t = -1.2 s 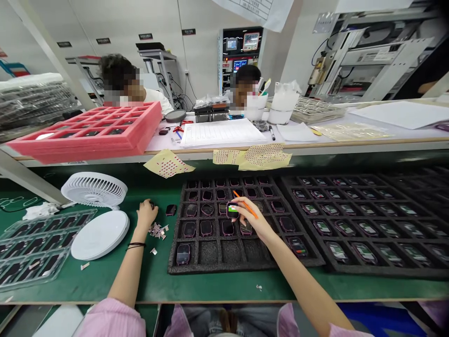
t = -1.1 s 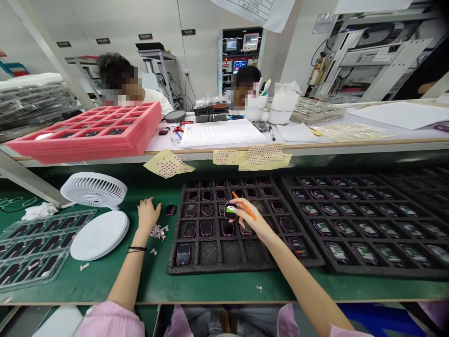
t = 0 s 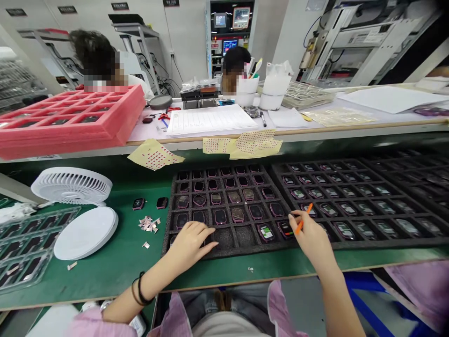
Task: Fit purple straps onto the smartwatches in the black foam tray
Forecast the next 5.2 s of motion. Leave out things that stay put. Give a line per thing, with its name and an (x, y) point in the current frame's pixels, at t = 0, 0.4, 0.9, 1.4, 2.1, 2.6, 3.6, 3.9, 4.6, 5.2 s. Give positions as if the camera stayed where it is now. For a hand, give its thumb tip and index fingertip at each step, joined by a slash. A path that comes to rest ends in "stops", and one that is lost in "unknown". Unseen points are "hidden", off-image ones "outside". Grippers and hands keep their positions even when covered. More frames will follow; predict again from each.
purple smartwatch body: (265, 232) (267, 235) (250, 209) (212, 200) (210, 203) stops
purple smartwatch body: (286, 227) (286, 229) (288, 227) (226, 202) (221, 203) stops
orange stick tool: (304, 219) (294, 225) (302, 222) (238, 194) (236, 199) stops
left hand: (216, 244)/(215, 233) (272, 242)/(263, 225) (255, 223)/(248, 207) (216, 200)/(216, 191) (215, 203)/(213, 196) (210, 200)/(212, 194) (214, 202)/(212, 196) (210, 200)/(212, 195) (207, 198)/(212, 195) (216, 206)/(212, 195)
right hand: (289, 217)/(289, 215) (285, 221)/(281, 221) (290, 218)/(286, 219) (227, 202)/(227, 196) (225, 208)/(223, 198) (226, 207)/(224, 198) (227, 203)/(224, 200) (225, 207)/(224, 200) (228, 200)/(225, 200) (226, 205)/(225, 198)

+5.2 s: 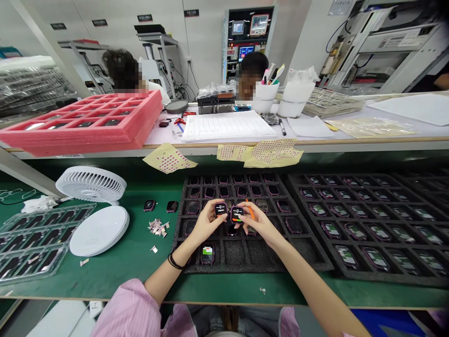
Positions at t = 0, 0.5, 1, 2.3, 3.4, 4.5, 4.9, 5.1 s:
left hand: (228, 215)/(224, 203) (223, 209)/(223, 201) (227, 214)/(222, 200) (221, 208)/(222, 201) (222, 208)/(224, 208) (223, 209)/(225, 200) (228, 215)/(223, 195) (224, 209)/(223, 198)

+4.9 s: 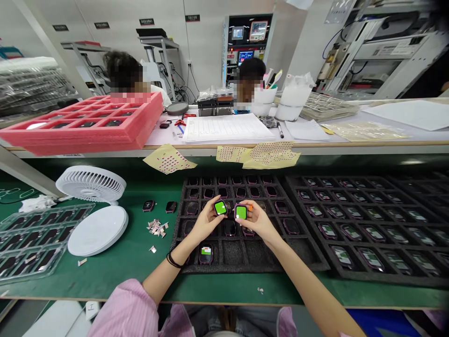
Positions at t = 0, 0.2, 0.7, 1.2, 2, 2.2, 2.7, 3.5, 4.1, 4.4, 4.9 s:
purple smartwatch body: (220, 208) (218, 208) (217, 208) (233, 223) (236, 239) (238, 240) (236, 239) (240, 242) (242, 244) stops
purple smartwatch body: (241, 213) (241, 212) (242, 213) (241, 226) (248, 244) (249, 245) (245, 244) (251, 248) stops
orange stick tool: (250, 208) (250, 208) (250, 209) (247, 215) (255, 232) (254, 232) (268, 245) (310, 260) (317, 274) (311, 272) (308, 269)
left hand: (226, 215)/(222, 196) (223, 209)/(222, 199) (221, 208)/(220, 198) (235, 230)/(240, 213) (241, 245)/(250, 227) (241, 246)/(253, 229) (238, 248)/(245, 226) (244, 256)/(249, 231) stops
right hand: (236, 220)/(241, 206) (238, 216)/(241, 205) (237, 218)/(241, 206) (240, 214)/(235, 210) (245, 242)/(237, 225) (241, 245)/(236, 224) (263, 241)/(255, 252) (294, 250)/(270, 250) (288, 256)/(266, 257) (284, 255)/(264, 258) (281, 254)/(262, 257)

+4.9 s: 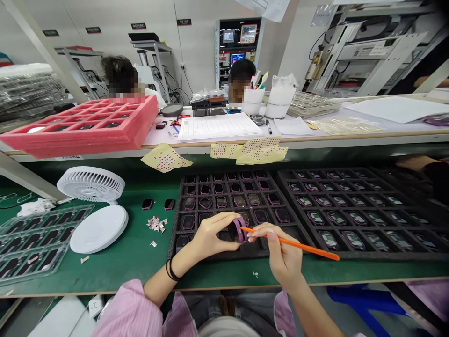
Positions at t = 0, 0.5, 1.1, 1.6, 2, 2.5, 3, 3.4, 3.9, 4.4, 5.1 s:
purple smartwatch body: (147, 203) (147, 203) (147, 203) (147, 203) (147, 203) (147, 203) (147, 203) (147, 203) (147, 203) (147, 207) (221, 197)
purple smartwatch body: (203, 246) (203, 246) (204, 243) (214, 236) (222, 236) (226, 230) (227, 232) (227, 232) (215, 239) (206, 244) (206, 244)
purple smartwatch body: (236, 230) (244, 239) (227, 242) stops
purple smartwatch body: (243, 228) (255, 241) (252, 242) stops
orange stick tool: (289, 242) (304, 244) (273, 238) (235, 232) (241, 233) (274, 236) (276, 238) (275, 233) (258, 222) (252, 220) (251, 215)
left hand: (238, 241)/(242, 220) (250, 250)/(250, 234) (200, 252)/(205, 240) (214, 247)/(214, 229) (225, 242)/(225, 225) (228, 238)/(225, 221) (228, 239)/(226, 222) (229, 241)/(226, 223) (205, 257)/(212, 243) (143, 214)/(152, 204) (228, 207)/(229, 194)
right hand: (267, 233)/(251, 237) (290, 234)/(272, 235) (262, 231)/(249, 235) (224, 234)/(220, 222) (230, 233)/(221, 219) (282, 223)/(255, 234) (281, 224)/(254, 238) (276, 217)/(253, 236) (252, 218)/(245, 216) (255, 214)/(245, 207) (247, 176)/(241, 173)

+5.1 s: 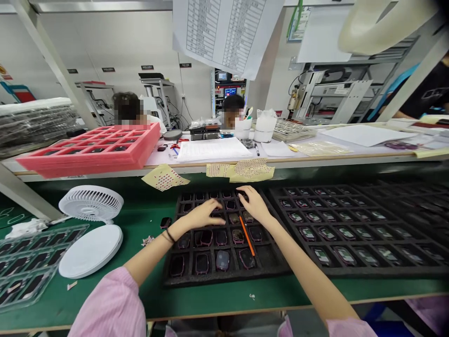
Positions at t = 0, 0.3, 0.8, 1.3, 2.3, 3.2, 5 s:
left hand: (224, 224)/(225, 210) (241, 187)/(237, 182) (248, 179)/(245, 175) (247, 181)/(245, 181) (202, 210)/(203, 209) (201, 221)/(204, 221) (211, 247)/(213, 232)
right hand: (241, 194)/(236, 191) (252, 185)/(248, 178) (252, 181)/(247, 178) (250, 180)/(245, 180) (211, 236)/(213, 239) (213, 248)/(208, 235) (213, 212)/(211, 214)

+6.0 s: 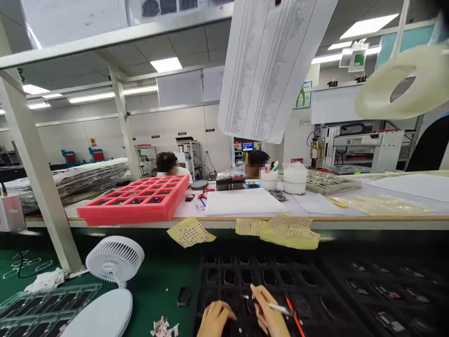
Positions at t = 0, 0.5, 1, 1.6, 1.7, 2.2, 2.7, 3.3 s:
purple smartwatch body: hidden (243, 332) (243, 334) (243, 334) (243, 335) outside (198, 305) (133, 329)
white pen: (270, 305) (276, 312) (272, 313) (272, 312) (273, 314) (276, 284) (173, 217) (158, 311)
left hand: outside/(236, 321) outside/(241, 321) outside/(242, 324) outside/(242, 324) outside/(242, 323) outside/(239, 327) (211, 318)/(199, 294) (141, 332)/(136, 328)
right hand: (252, 284)/(253, 300) (243, 299)/(260, 317) (238, 302)/(253, 323) (238, 301)/(254, 323) (238, 300)/(253, 323) (233, 271)/(239, 286) (162, 216)/(161, 200) (168, 239)/(163, 224)

